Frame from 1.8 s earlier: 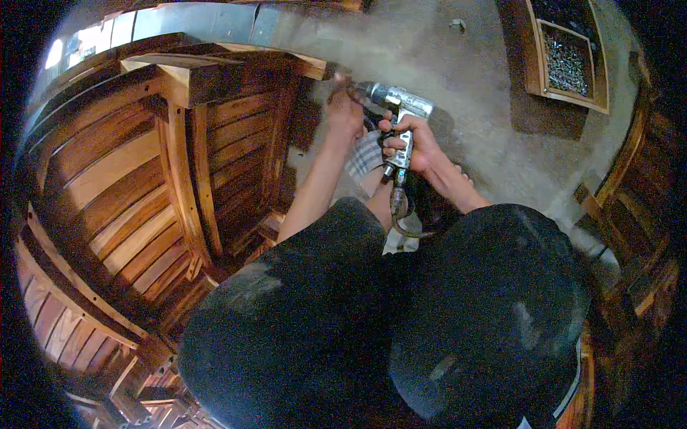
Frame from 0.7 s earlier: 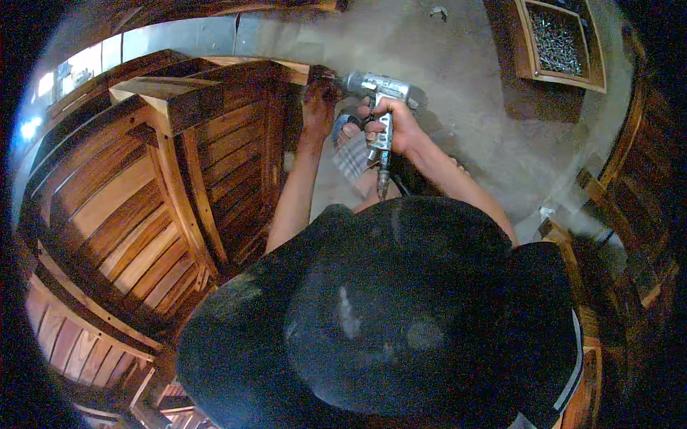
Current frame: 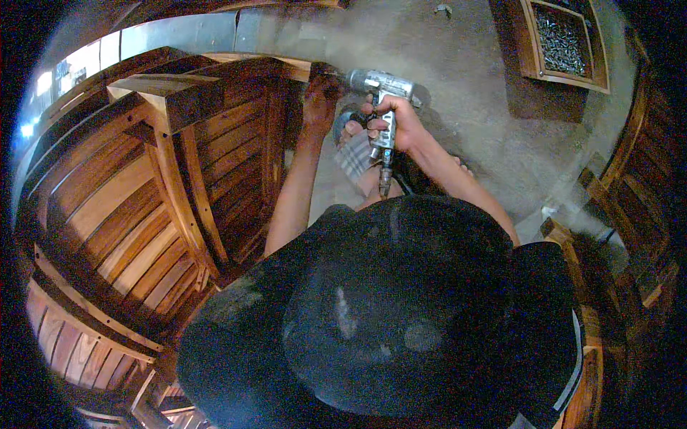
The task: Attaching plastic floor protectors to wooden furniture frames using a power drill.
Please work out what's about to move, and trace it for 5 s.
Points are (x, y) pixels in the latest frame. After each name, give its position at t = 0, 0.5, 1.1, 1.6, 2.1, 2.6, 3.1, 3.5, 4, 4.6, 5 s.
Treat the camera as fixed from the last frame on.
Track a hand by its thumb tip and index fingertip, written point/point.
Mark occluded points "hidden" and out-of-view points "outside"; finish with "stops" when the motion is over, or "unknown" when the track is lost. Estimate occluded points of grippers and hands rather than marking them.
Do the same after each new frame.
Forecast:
handful of black plastic floor protectors and screws: hidden hidden hidden hidden hidden hidden hidden hidden (494, 60) (479, 61) (466, 52)
left hand: (338, 86)/(338, 81) (317, 122)/(324, 116) (321, 131)/(329, 125) (320, 133)/(325, 128) (311, 136)/(311, 130) (280, 114)/(288, 103) (406, 28)/(424, 30) (488, 12)/(508, 36) (496, 31)/(513, 44) (495, 46)/(500, 55) (476, 38)/(493, 44)
right hand: (380, 108)/(372, 100) (380, 107)/(373, 99) (380, 108)/(373, 100) (380, 106)/(372, 99) (385, 104)/(375, 96) (398, 124)/(412, 111) (483, 49)/(490, 30) (516, 42)/(517, 27) (507, 44)/(508, 32) (519, 44)/(525, 25) outside

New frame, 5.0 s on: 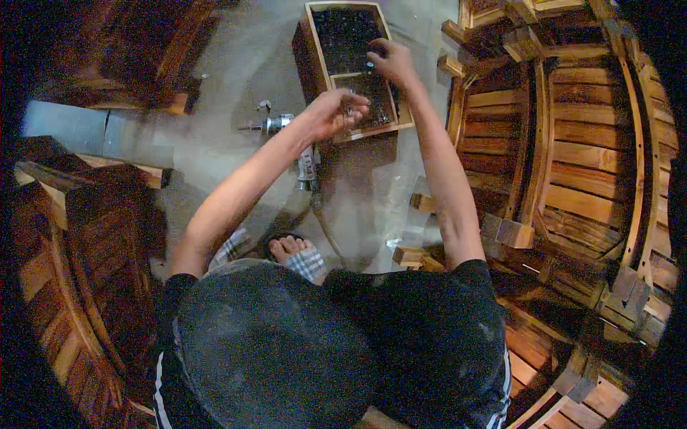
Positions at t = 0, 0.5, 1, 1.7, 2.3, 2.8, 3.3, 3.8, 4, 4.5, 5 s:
handful of black plastic floor protectors and screws: (350, 108) (316, 99) (346, 80) (366, 64) (330, 65) (337, 69) (347, 64) (351, 71) (349, 78) (301, 138) (296, 165)
left hand: (357, 98)/(366, 100) (325, 86)/(336, 87) (348, 67)/(360, 73) (366, 50)/(372, 51) (334, 51)/(347, 54) (342, 52)/(357, 54) (348, 46)/(366, 44) (354, 55)/(366, 57) (357, 62)/(371, 64) (306, 122)/(321, 121) (304, 150)/(315, 152)
right hand: (376, 54)/(380, 44) (345, 51)/(352, 50) (370, 29)/(371, 43) (392, 28)/(385, 42) (341, 50)/(349, 51) (395, 19)/(382, 36) (377, 15)/(359, 38) (399, 13)/(387, 23) (404, 21)/(398, 23) (483, 170)/(487, 165) (471, 176)/(482, 178)

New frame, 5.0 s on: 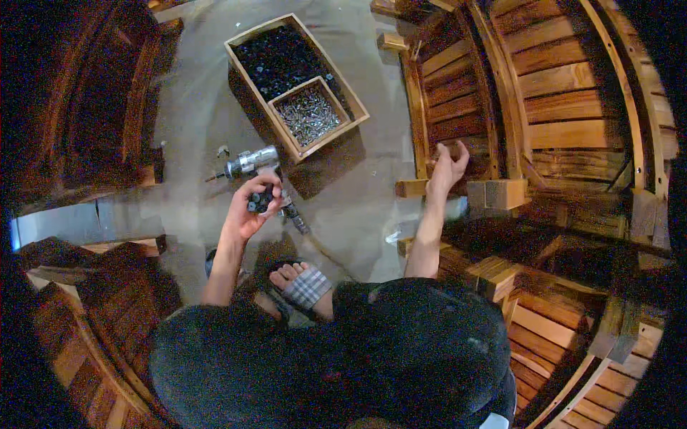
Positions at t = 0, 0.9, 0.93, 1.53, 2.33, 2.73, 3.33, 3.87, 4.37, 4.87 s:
wooden parts box: (295, 83) (295, 83) (295, 83) (299, 84) (293, 71) (301, 65) stops
handful of black plastic floor protectors and screws: (260, 199) (246, 211) (245, 210) (256, 241) (255, 235) (263, 235) (274, 237) hidden hidden hidden
left hand: (262, 183)/(274, 181) (248, 193)/(263, 182) (247, 195)/(262, 183) (257, 226)/(267, 220) (267, 216)/(276, 219) (271, 212)/(276, 224) (283, 220)/(285, 224) (283, 210)/(288, 212) (289, 202)/(295, 202) (283, 205)/(289, 204)
right hand: (444, 145)/(458, 143) (316, 193)/(317, 188) (316, 187)/(314, 185) (333, 130)/(344, 133) (324, 108)/(339, 109) (286, 207)/(289, 199) (290, 224)/(290, 216) unknown

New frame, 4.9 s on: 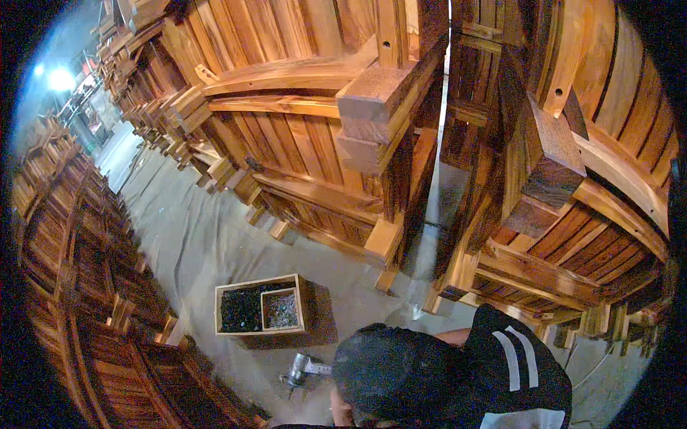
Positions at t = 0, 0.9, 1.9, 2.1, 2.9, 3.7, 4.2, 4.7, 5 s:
left hand: (340, 372)/(345, 367) (337, 375)/(343, 365) (332, 373)/(340, 381) (336, 369)/(344, 373) (335, 373)/(344, 377) (343, 368)/(351, 374) (338, 372)/(345, 370) (340, 372)/(346, 374) (327, 371)/(332, 366)

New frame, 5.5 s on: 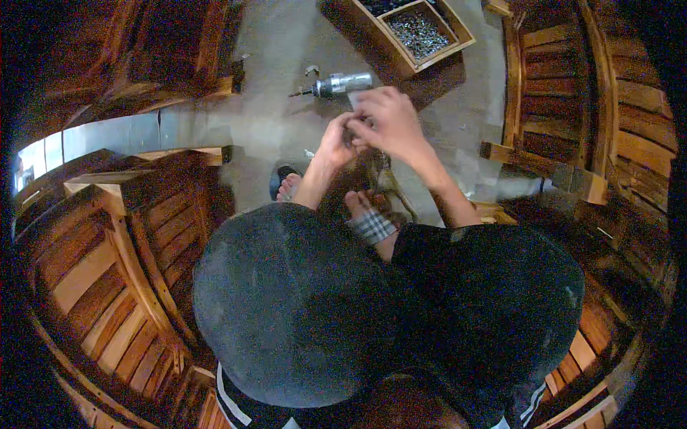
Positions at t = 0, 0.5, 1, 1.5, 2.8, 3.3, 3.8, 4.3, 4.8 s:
silver pneumatic drill: (350, 88) (356, 90) (406, 113) (382, 161) (390, 145) (373, 140) (368, 139) stops
handful of black plastic floor protectors and screws: (351, 134) (303, 153) (288, 151) (289, 149) (293, 151) (293, 155) (284, 147) stops
left hand: (355, 115)/(367, 115) (301, 136)/(317, 135) (282, 138)/(302, 127) (286, 136)/(300, 125) (291, 137)/(305, 123) (291, 131)/(303, 124) (279, 130)/(296, 120) (279, 122)/(300, 114) (285, 126)/(302, 113)
right hand: (365, 120)/(370, 112) (357, 124)/(375, 105) (425, 145)/(429, 119) (402, 181)/(402, 151) (392, 165)/(393, 156) (371, 163)/(369, 152) (372, 169)/(359, 148) stops

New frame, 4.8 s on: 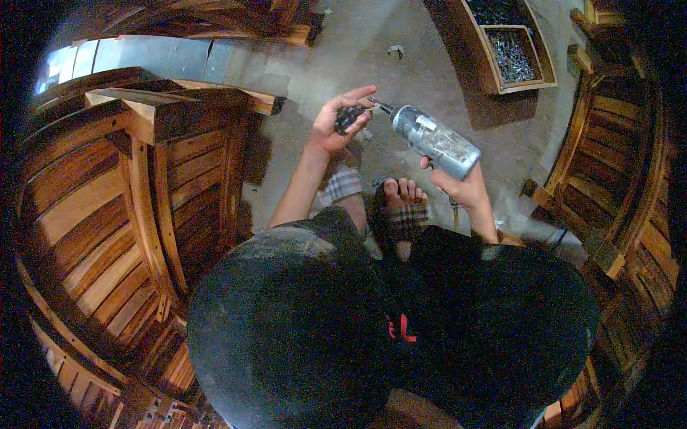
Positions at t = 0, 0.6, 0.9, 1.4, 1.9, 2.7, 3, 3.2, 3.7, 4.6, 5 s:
silver pneumatic drill: (435, 143) (430, 142) (450, 144) (425, 145) (428, 144) (429, 143) (432, 144) (430, 144) (470, 129) (408, 102) (399, 101)
handful of black plastic floor protectors and screws: (349, 117) (345, 119) (354, 98) outside hidden hidden outside outside (379, 73) (309, 94) (301, 100)
left hand: (354, 97)/(374, 90) (349, 98)/(369, 93) (358, 75)/(371, 75) outside outside outside outside outside (378, 46)/(395, 42) (300, 69)/(316, 69) (291, 71)/(310, 74)
right hand: (432, 172)/(426, 152) (426, 171)/(421, 151) (439, 169)/(450, 150) (438, 165)/(447, 150) (429, 168)/(444, 145) (434, 165)/(447, 144) (434, 164)/(442, 144) (440, 165)/(445, 146) (456, 154)/(467, 134) (406, 139)/(407, 116) (402, 141)/(394, 114)

